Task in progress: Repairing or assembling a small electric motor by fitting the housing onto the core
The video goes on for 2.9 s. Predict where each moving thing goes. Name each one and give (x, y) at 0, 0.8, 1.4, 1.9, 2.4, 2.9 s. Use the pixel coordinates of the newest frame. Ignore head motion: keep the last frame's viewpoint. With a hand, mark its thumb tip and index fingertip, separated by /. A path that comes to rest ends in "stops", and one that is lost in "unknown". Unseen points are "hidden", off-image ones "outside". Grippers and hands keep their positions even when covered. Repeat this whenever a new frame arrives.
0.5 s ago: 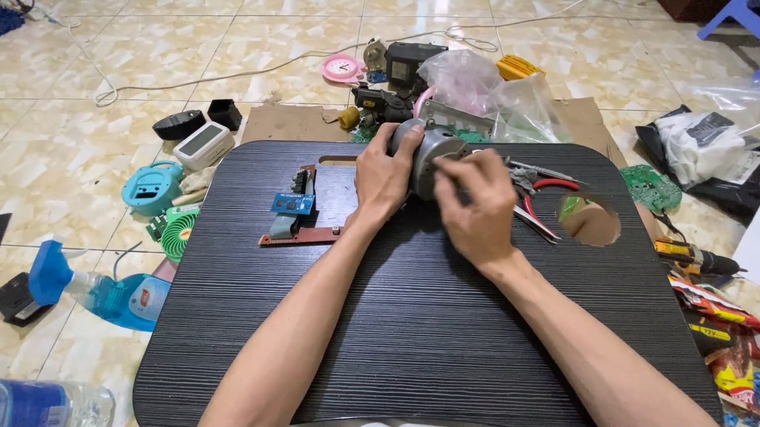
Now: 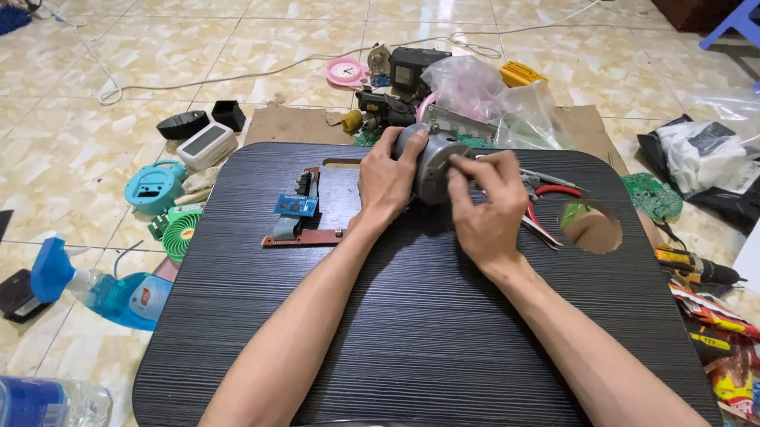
right hand: (454, 169)/(450, 158) (432, 179)/(426, 169) (446, 169)/(441, 160) (438, 177)/(432, 168) (431, 176)/(423, 170) (430, 177)/(425, 170)

